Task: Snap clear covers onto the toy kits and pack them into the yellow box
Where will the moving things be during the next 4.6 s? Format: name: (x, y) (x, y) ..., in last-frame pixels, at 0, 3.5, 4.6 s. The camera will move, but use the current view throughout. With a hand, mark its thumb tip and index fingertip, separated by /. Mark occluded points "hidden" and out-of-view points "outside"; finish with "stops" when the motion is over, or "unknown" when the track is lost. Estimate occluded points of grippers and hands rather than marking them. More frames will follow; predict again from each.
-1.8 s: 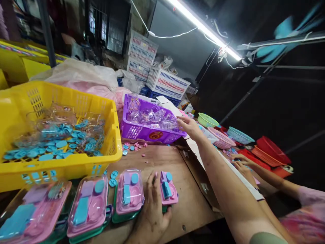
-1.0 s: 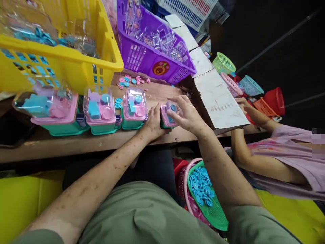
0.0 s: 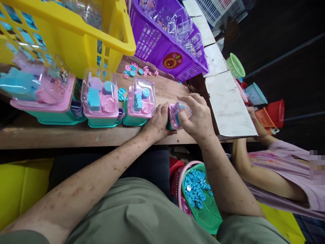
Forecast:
pink and teal toy kit: (175, 117) (129, 209) (144, 207)
clear plastic cover: (181, 114) (139, 192) (150, 189)
pink and teal toy kit: (141, 102) outside outside
right hand: (179, 110)/(174, 99) (139, 217)/(112, 178) (150, 216)/(127, 174)

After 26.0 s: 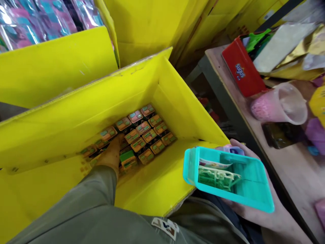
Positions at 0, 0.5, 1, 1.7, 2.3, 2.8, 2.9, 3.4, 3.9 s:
open teal toy kit base: hidden (229, 175) (245, 202) outside outside outside outside outside outside
cream plastic lattice piece: hidden hidden (127, 151) outside outside outside outside outside hidden

